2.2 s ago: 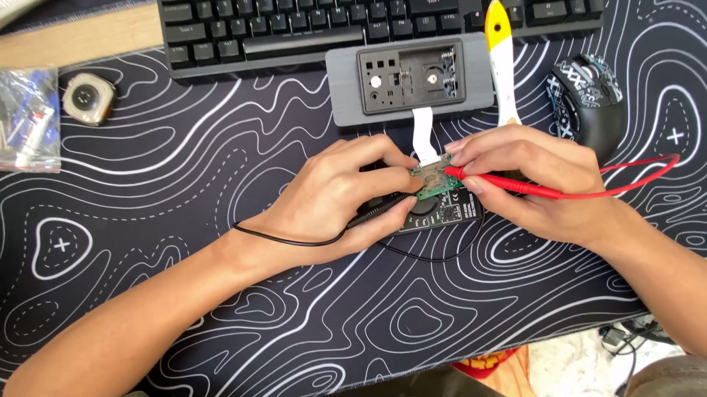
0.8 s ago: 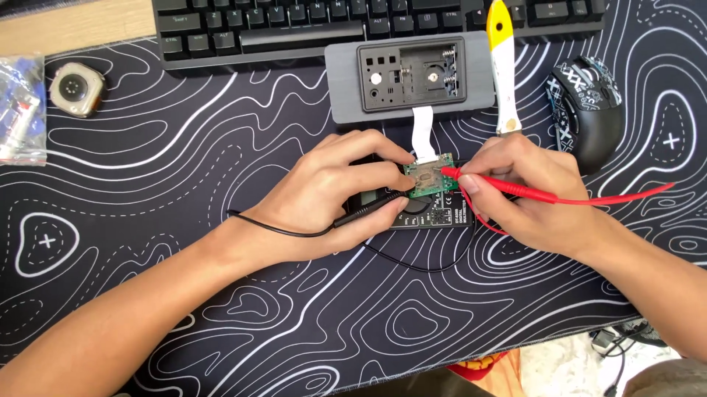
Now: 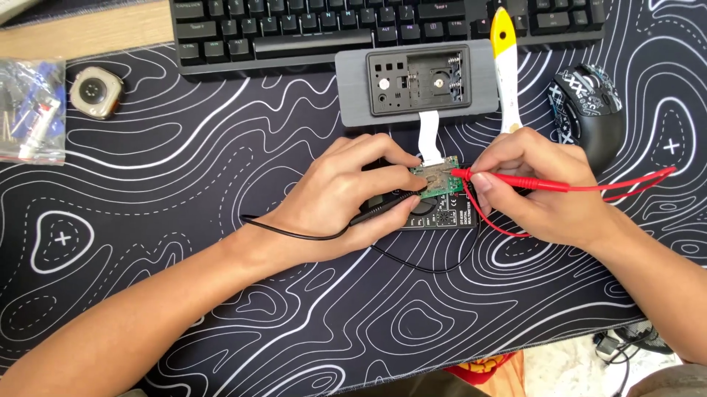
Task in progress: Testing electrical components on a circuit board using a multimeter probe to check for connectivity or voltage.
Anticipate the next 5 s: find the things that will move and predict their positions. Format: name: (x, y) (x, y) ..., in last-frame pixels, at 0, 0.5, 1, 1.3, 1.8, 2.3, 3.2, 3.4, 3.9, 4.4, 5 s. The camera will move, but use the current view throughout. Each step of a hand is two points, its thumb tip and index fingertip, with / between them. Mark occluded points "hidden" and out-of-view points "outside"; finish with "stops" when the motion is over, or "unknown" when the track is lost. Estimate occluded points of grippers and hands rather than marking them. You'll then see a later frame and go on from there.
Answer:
right hand: (478, 179)/(480, 175) (477, 183)/(480, 175) (477, 181)/(481, 175) (478, 181)/(483, 174) (477, 182)/(483, 176) (476, 184)/(482, 176) (475, 184)/(481, 176) (476, 184)/(479, 174) (480, 183)/(484, 176) (477, 182)/(483, 173) (490, 169)/(488, 172)

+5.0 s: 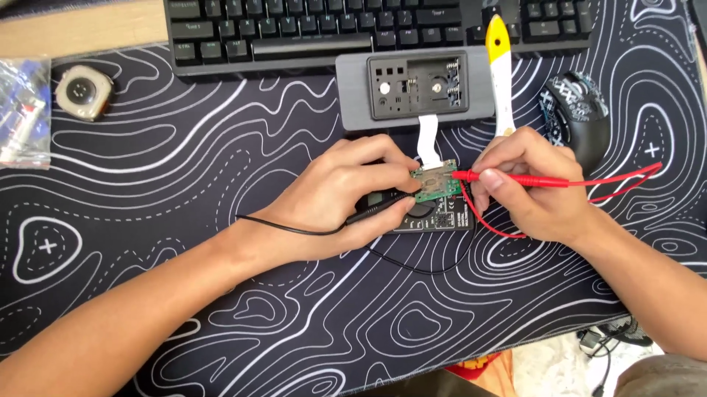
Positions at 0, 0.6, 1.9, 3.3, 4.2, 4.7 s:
red multimeter probe: (513, 180) (510, 181) (510, 180) (503, 193) (513, 191) (514, 189)
left hand: (411, 201)/(417, 193) (415, 199)/(424, 185) (421, 206)/(426, 191) (423, 205)/(423, 196) (416, 194)/(425, 181) (413, 193)/(423, 184)
right hand: (487, 171)/(485, 174) (481, 177)/(478, 177) (481, 176)/(476, 177) (468, 188)/(472, 180) (478, 182)/(485, 176) (479, 181)/(489, 175)

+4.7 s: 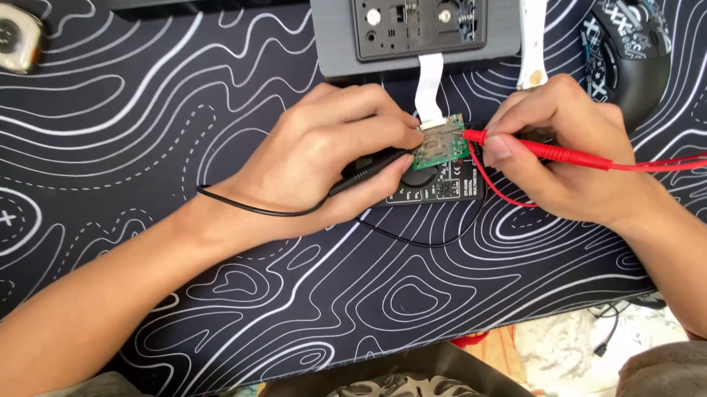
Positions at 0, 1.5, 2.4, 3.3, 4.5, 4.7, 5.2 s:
left hand: (407, 158)/(421, 146) (411, 158)/(419, 149) (416, 168)/(425, 149) (418, 169)/(425, 154) (417, 167)/(428, 149) (414, 168)/(423, 151) (419, 175)/(431, 153)
right hand: (495, 139)/(507, 132) (490, 141)/(500, 133) (491, 142)/(499, 136) (493, 139)/(501, 138) (489, 141)/(496, 137) stops

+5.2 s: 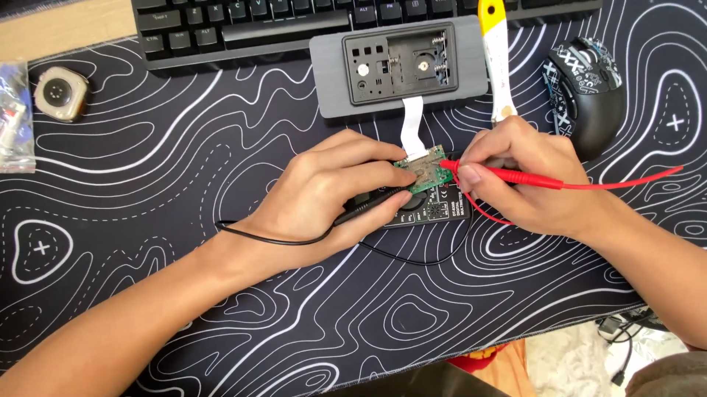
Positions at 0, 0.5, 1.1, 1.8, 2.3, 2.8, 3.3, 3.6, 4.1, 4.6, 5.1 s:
red multimeter probe: (504, 175) (504, 172) (508, 171) (504, 158) (507, 168) stops
left hand: (405, 199)/(415, 181) (404, 197)/(413, 181) (400, 197)/(409, 181) (397, 195)/(404, 183) (396, 192)/(403, 186) (396, 196)/(397, 194) (396, 200)/(399, 192) (396, 198)/(399, 192) (401, 199)/(412, 187) stops
right hand: (467, 170)/(472, 166) (468, 167)/(474, 164) (475, 167)/(481, 162) (461, 163)/(465, 158) (464, 161)/(453, 158) stops

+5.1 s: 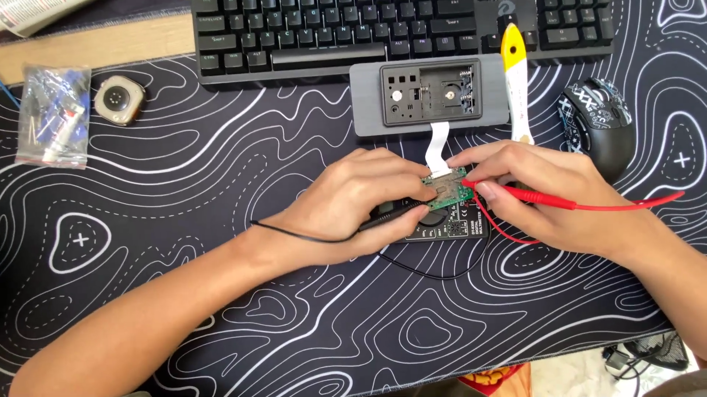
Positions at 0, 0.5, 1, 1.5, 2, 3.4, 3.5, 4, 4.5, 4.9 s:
black multimeter probe: (392, 215) (389, 216) (394, 215) (388, 212) (389, 214) (394, 218) (391, 213) (398, 229) stops

